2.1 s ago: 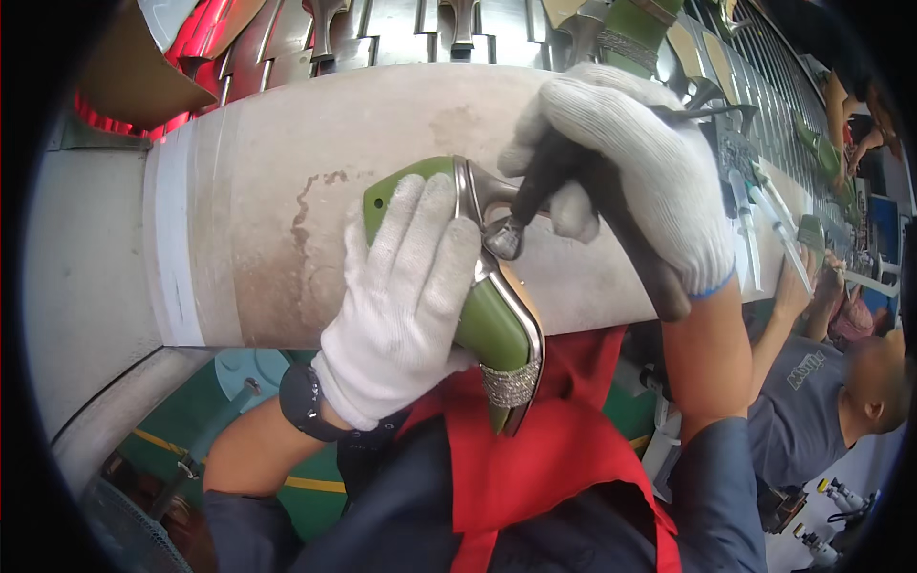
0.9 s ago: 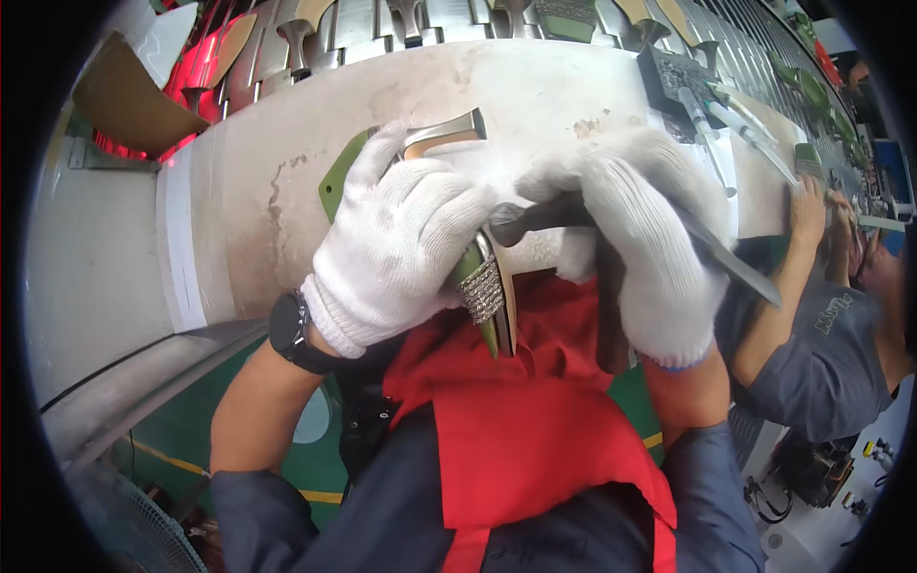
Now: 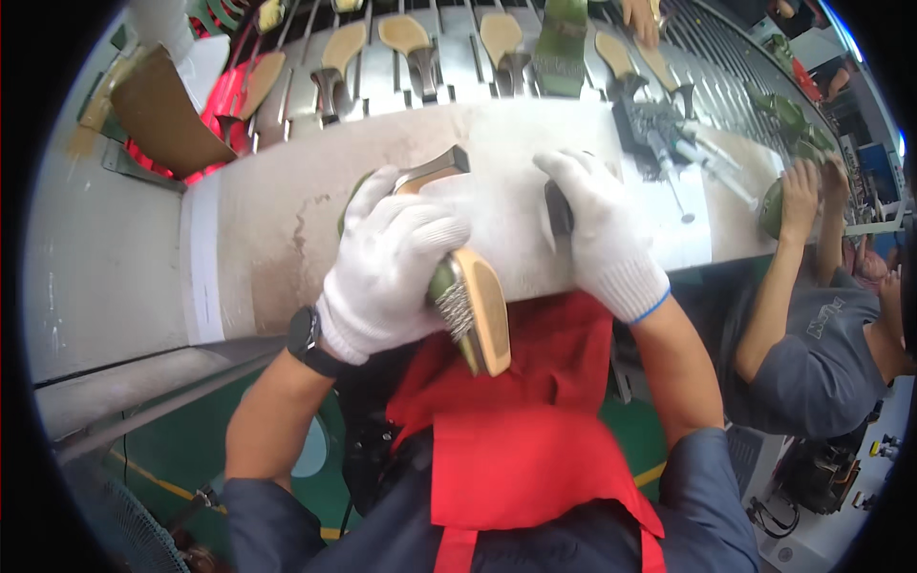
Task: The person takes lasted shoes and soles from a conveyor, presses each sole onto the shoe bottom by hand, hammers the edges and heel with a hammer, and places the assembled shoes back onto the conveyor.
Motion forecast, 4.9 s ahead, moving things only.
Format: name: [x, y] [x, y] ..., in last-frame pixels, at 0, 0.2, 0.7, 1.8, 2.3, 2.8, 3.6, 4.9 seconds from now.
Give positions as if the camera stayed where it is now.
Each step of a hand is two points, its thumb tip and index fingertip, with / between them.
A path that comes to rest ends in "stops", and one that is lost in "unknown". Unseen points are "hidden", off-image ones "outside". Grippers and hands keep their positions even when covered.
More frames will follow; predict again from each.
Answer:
black cobbler's hammer: [559, 212] [557, 169] stops
silver heeled sandal on green last: [437, 265] [320, 225] [294, 35] [294, 60] stops
silver sandal upper on green last: hidden outside outside outside outside outside [232, 262] [273, 276]
tan sole with metallic heel: [618, 63] [618, 63] [618, 63] [623, 66] outside outside [368, 170] [403, 181]
left hand: [460, 281]/[466, 228] [294, 226]/[347, 194] [412, 278]/[395, 239] [446, 169]/[441, 136] [452, 171]/[444, 136] [456, 151]/[450, 105] [183, 290]/[193, 233] [184, 296]/[233, 224]
right hand: [569, 203]/[548, 160] [500, 297]/[489, 225] [293, 65]/[305, 65] [620, 70]/[626, 69] outside outside [334, 150]/[356, 163] [439, 262]/[442, 224]

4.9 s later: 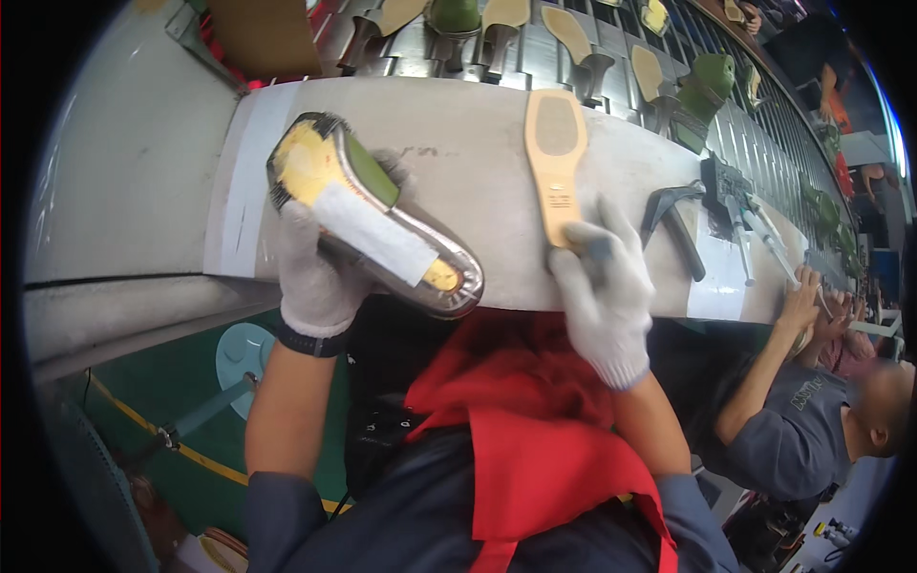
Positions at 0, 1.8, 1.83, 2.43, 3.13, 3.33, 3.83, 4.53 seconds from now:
silver sandal upper on green last: [370, 218] [540, 295] [541, 294] [567, 309] [618, 286] [626, 284] [545, 395] [585, 317]
tan sole with metallic heel: [557, 172] [571, 376] [572, 376] [586, 399] [623, 378] [613, 389] [571, 433] [640, 276]
left hand: [279, 211]/[349, 144] [626, 486]/[601, 208] [621, 488]/[605, 215] [622, 379]/[613, 234] [680, 384]/[654, 201] [641, 336]/[654, 220] [604, 336]/[604, 320] [596, 113]/[634, 83]
right hand: [566, 258]/[581, 225] [538, 418]/[493, 414] [541, 419]/[496, 413] [545, 438]/[504, 425] [587, 402]/[541, 393] [581, 409]/[543, 403] [521, 461]/[512, 446] [654, 272]/[590, 258]

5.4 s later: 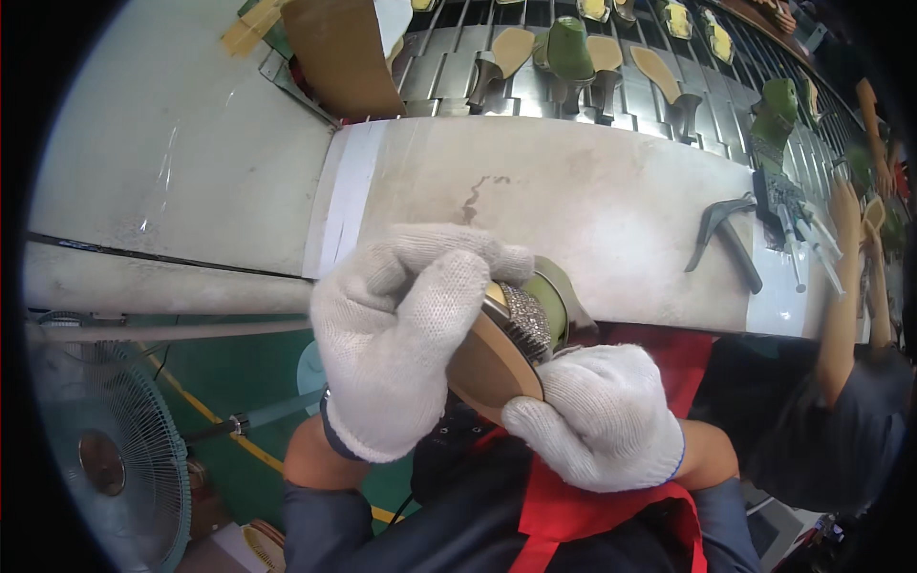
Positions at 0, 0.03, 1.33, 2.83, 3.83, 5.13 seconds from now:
silver sandal upper on green last: [536, 312] [530, 313] [533, 283] [532, 286] [538, 277] [549, 285]
tan sole with metallic heel: [494, 372] [488, 372] [562, 272] [557, 302] [577, 277] [591, 263]
left hand: [460, 256]/[489, 251] [455, 257]/[482, 252] [499, 168]/[519, 163] [516, 141]/[581, 196] [595, 172]/[605, 173] [601, 160]/[609, 156]
right hand: [510, 408]/[543, 407] [506, 410]/[541, 410] [615, 335]/[624, 291] [561, 268]/[547, 215] [593, 208]/[588, 237] [580, 259]/[595, 235]

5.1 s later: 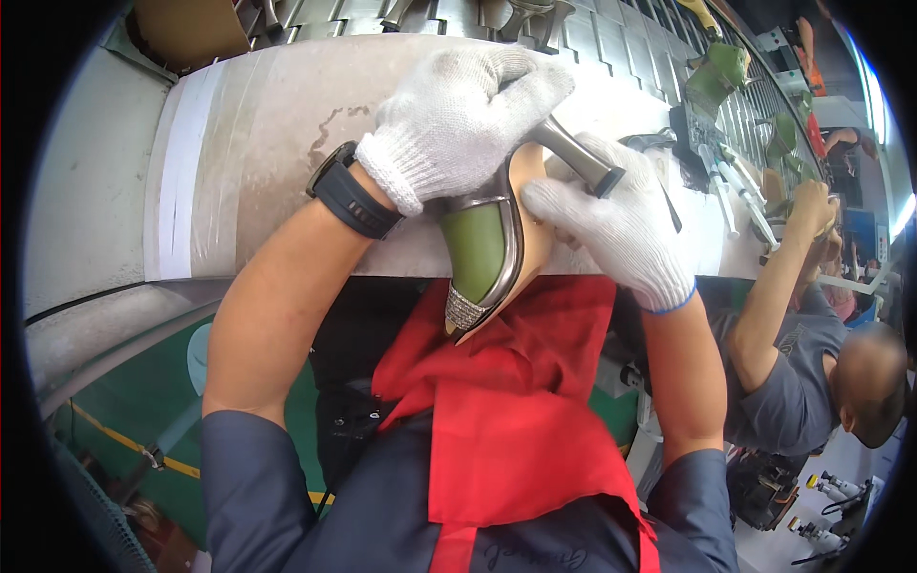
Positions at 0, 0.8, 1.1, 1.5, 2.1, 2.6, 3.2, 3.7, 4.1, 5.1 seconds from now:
black cobbler's hammer: [652, 150] [652, 150] [652, 150] [652, 150] [652, 150] [652, 150] [652, 150] [652, 150] [652, 150] [696, 124]
silver sandal upper on green last: [480, 236] [427, 148] [481, 178] [478, 186] [481, 196] [484, 193] [496, 178] [495, 191] [494, 166] [486, 180]
tan sole with metallic heel: [533, 208] [477, 162] [486, 219] [480, 224] [493, 239] [507, 289] [495, 242] [505, 282] [503, 214] [518, 195]
left hand: [560, 84]/[557, 81] [429, 231]/[371, 137] [457, 264]/[463, 173] [471, 267]/[458, 168] [486, 277]/[465, 181] [499, 266]/[480, 185] [483, 265]/[492, 172] [458, 268]/[489, 177] [511, 285]/[485, 161] [495, 228]/[545, 107]
right hand: [519, 203]/[533, 172] [516, 195]/[518, 112] [495, 231]/[499, 142] [488, 240]/[483, 141] [483, 249]/[488, 156] [511, 227]/[504, 167] [511, 237]/[508, 140] [523, 226]/[494, 139] [591, 182]/[625, 126] [673, 113]/[644, 91]

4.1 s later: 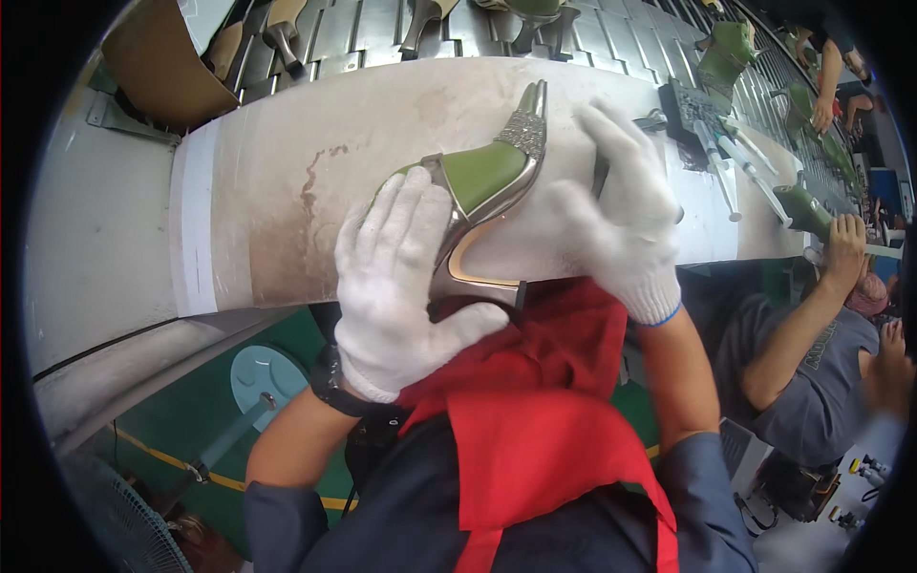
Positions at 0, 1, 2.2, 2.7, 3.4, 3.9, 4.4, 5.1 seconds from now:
black cobbler's hammer: [608, 155] [653, 107] [634, 206] [597, 265] [655, 229] [671, 226] [677, 225] [666, 250]
silver sandal upper on green last: [470, 183] [465, 198] [495, 207] [508, 195] [527, 191] [527, 191] [527, 191] [533, 187]
tan sole with metallic heel: [484, 229] [498, 208] [518, 223] [521, 218] [563, 216] [563, 216] [563, 216] [556, 222]
left hand: [490, 299]/[438, 189] [471, 246]/[496, 120] [495, 242]/[511, 127] [502, 232]/[519, 120] [574, 417]/[633, 346] [622, 498]/[675, 451] [633, 495]/[666, 464] [518, 178]/[532, 135]
right hand: [562, 186]/[585, 121] [625, 98]/[593, 81] [576, 220]/[568, 169] [537, 269]/[566, 206] [621, 225]/[603, 191] [651, 220]/[638, 192] [663, 221]/[645, 188] [645, 248]/[642, 210]

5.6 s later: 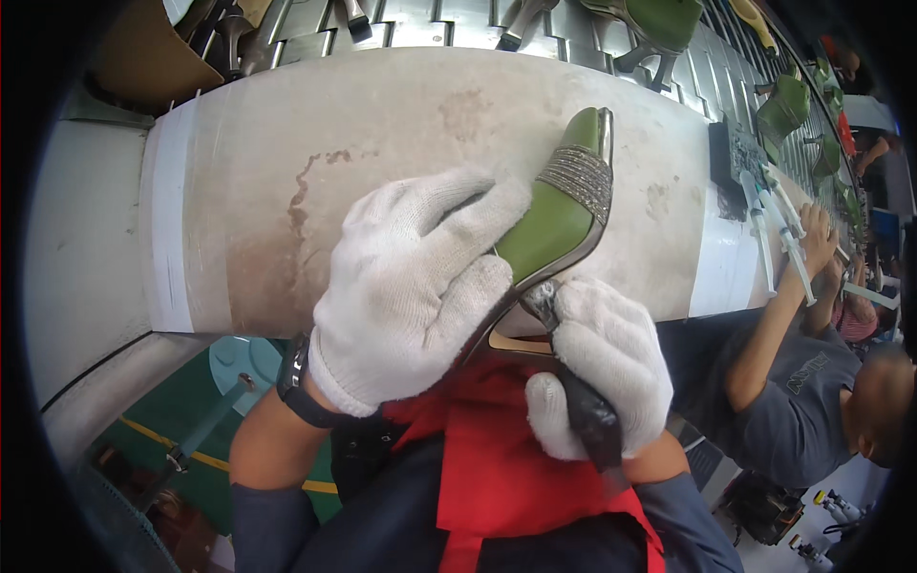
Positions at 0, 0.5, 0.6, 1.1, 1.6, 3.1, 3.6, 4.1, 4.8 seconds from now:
black cobbler's hammer: [585, 394] [597, 389] [595, 393] [662, 329] [710, 142] [793, 499] [598, 375] [601, 376] [637, 405]
silver sandal upper on green last: [533, 236] [534, 232] [536, 233] [510, 219] [510, 208] [500, 296] [421, 239] [411, 255] [409, 246]
tan sole with metallic heel: [537, 291] [533, 290] [532, 292] [552, 244] [539, 231] [575, 389] [484, 252] [475, 260] [474, 251]
left hand: [480, 266]/[508, 190] [484, 255]/[506, 187] [486, 254]/[508, 186] [532, 252]/[529, 157] [549, 243]/[544, 132] [624, 390]/[706, 336] [500, 347]/[490, 333] [486, 353]/[494, 342] [473, 343]/[492, 333]
right hand: [533, 378]/[551, 334] [542, 369]/[570, 325] [535, 372]/[562, 329] [602, 332]/[607, 281] [662, 121]/[639, 112] [743, 522]/[784, 395] [571, 377]/[562, 340] [578, 384]/[573, 347] [564, 422]/[563, 380]

